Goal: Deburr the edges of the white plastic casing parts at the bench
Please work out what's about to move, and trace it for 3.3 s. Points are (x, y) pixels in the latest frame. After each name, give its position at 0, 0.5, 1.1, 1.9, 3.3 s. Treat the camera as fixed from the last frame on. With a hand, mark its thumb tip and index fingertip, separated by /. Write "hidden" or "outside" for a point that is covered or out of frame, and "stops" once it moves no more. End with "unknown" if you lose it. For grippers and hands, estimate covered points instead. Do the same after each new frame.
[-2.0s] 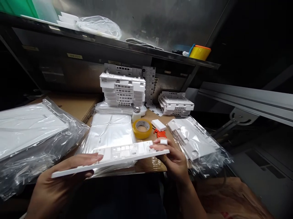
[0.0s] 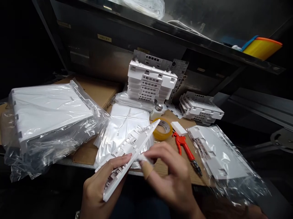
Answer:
white plastic Huawei casing panel: (130, 157) (131, 157) (130, 157) (128, 157) (125, 172)
small white wiping pad: (143, 158) (119, 181) (145, 142) (141, 147) (163, 179)
left hand: (125, 172)/(129, 162) (125, 173)/(130, 161) (126, 172)/(128, 161) (126, 173)/(127, 161) (96, 149)/(120, 137)
right hand: (144, 164)/(142, 163) (132, 177)/(125, 178) (148, 145)/(143, 147) (146, 148)/(141, 149) (168, 183)/(165, 177)

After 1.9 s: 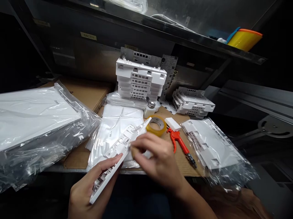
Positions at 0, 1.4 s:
white plastic Huawei casing panel: (120, 157) (114, 173)
small white wiping pad: (130, 145) (154, 174)
left hand: (118, 173)/(118, 161) (82, 152)/(110, 137)
right hand: (135, 146)/(130, 147) (159, 178)/(155, 173)

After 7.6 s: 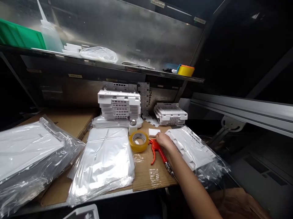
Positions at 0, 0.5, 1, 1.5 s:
white plastic Huawei casing panel: hidden hidden (123, 192) (170, 179)
white rectangular sponge block: (154, 132) (148, 118) (148, 115) (148, 115)
right hand: (154, 137)/(156, 136) (147, 120)/(150, 116) (152, 168)/(145, 169) (195, 183)/(182, 178)

